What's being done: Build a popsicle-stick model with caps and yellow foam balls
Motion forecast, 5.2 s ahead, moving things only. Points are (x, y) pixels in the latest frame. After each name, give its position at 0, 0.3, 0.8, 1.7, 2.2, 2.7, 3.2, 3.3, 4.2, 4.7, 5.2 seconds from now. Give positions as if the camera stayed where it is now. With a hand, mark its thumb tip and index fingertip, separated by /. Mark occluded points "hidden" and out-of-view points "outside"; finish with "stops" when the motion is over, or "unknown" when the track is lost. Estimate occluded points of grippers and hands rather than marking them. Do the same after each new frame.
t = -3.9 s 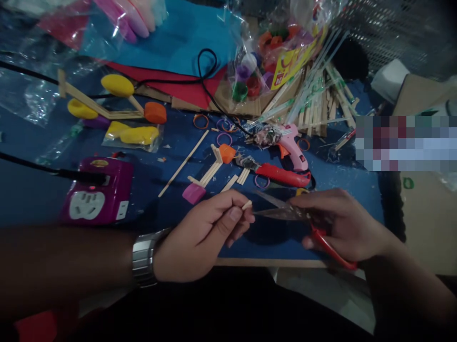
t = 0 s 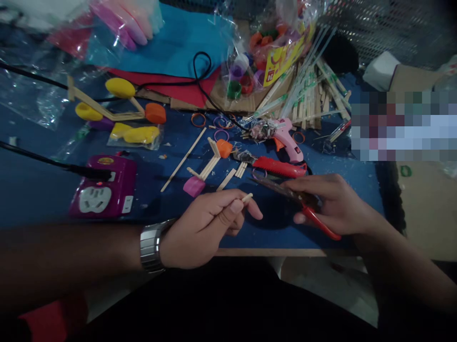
red and yellow handled scissors: (290, 202) (292, 202) (292, 204) (290, 205) (291, 207) (287, 204) (297, 188) (295, 195) (287, 202) (293, 193) (288, 201)

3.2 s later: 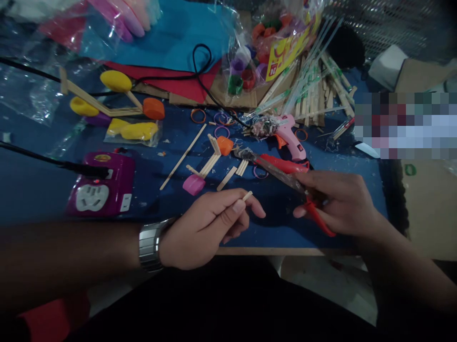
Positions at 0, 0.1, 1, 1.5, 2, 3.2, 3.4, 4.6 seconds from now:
red and yellow handled scissors: (300, 187) (298, 194) (289, 202) (295, 192) (290, 200) (298, 190) (295, 200) (296, 203)
left hand: (254, 198)/(260, 218) (253, 195)/(258, 220) (255, 198)/(263, 220) (252, 198)/(259, 223) (256, 200)/(263, 220) (254, 197)/(259, 212) (252, 190)/(256, 203) (254, 192)/(255, 207)
right hand: (287, 213)/(279, 182) (287, 218)/(277, 185) (284, 223)/(270, 192) (287, 215)/(279, 186) (286, 220)/(275, 190) (288, 217)/(280, 186) (286, 220)/(277, 189) (288, 216)/(279, 192)

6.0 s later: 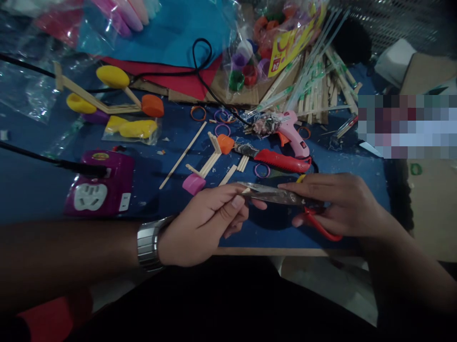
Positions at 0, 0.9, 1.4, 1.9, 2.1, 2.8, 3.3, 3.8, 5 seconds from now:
red and yellow handled scissors: (297, 199) (295, 196) (295, 198) (297, 192) (301, 196) (280, 190) (284, 205) (296, 203) (329, 216)
short wooden stick: (246, 193) (244, 193) (245, 195) (245, 193) (245, 194) (262, 221) (274, 294) (191, 153) (196, 169)
left hand: (257, 192)/(261, 211) (254, 194)/(242, 231) (255, 194)/(249, 226) (254, 195)/(255, 223) (256, 194)/(235, 234) (267, 234)/(247, 254) (276, 325)/(263, 298) (190, 163)/(182, 177) (203, 184)/(210, 193)
right hand: (291, 218)/(279, 189) (286, 207)/(282, 183) (288, 206)/(282, 186) (289, 206)/(283, 184) (290, 211)/(283, 183) (290, 195)/(276, 181) (296, 204)/(277, 191) (298, 195)/(290, 182) (298, 167)/(288, 158)

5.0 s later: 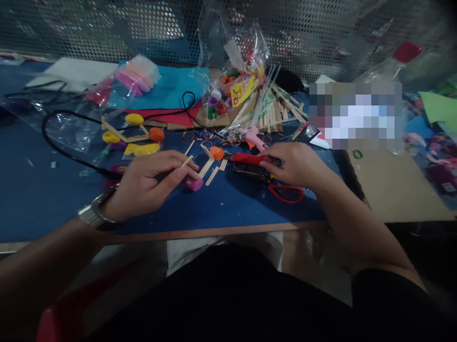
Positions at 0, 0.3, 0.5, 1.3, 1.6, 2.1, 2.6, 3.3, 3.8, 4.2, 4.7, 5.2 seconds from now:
short wooden stick: (186, 163) (211, 178) (219, 190) (228, 185) (235, 190) (235, 193) (234, 194) (240, 172) stops
stick model with pink and orange caps: (206, 168) (223, 178) (227, 183) (232, 184) (231, 185) (234, 185) (233, 185) (231, 192) (231, 191) (228, 192) stops
left hand: (190, 171)/(196, 181) (212, 186)/(217, 199) (221, 197)/(228, 207) (226, 189)/(221, 202) (226, 193)/(222, 200) (226, 196)/(230, 193) (231, 196)/(234, 196) (228, 193)/(234, 191) (233, 176)/(237, 174) (236, 174)/(237, 175) (235, 176)/(236, 173) (231, 174)/(228, 167)
right hand: (262, 162)/(257, 158) (255, 167)/(248, 163) (253, 171)/(246, 167) (250, 177)/(239, 161) (238, 194)/(230, 185) (236, 196)/(238, 196) (235, 196)/(240, 199) (239, 180)/(246, 178) (236, 180)/(243, 179) stops

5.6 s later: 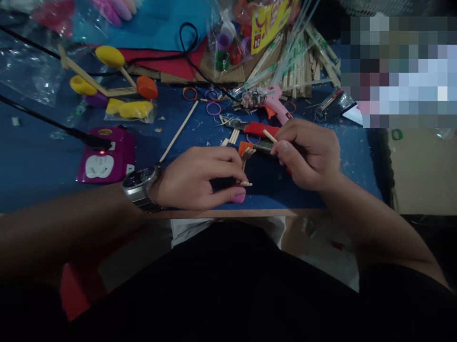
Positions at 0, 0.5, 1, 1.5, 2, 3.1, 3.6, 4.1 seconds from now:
short wooden stick: (271, 138) (262, 157) (258, 171) (259, 175) (261, 178) (263, 185) (264, 190) (263, 167)
stick model with pink and orange caps: (243, 171) (247, 178) (251, 183) (254, 185) (255, 187) (258, 193) (258, 195) (245, 162)
left hand: (244, 188)/(247, 185) (257, 191)/(241, 190) (257, 192)/(239, 194) (260, 189)/(241, 195) (261, 195)/(242, 197) (264, 203)/(240, 203) (262, 204)/(242, 206) (248, 182)/(251, 185)
right hand: (277, 142)/(268, 156) (262, 174)/(267, 170) (263, 180)/(270, 183) (263, 182)/(273, 188) (266, 183)/(274, 193) (268, 190)/(276, 198) (267, 194)/(273, 200) (265, 176)/(274, 181)

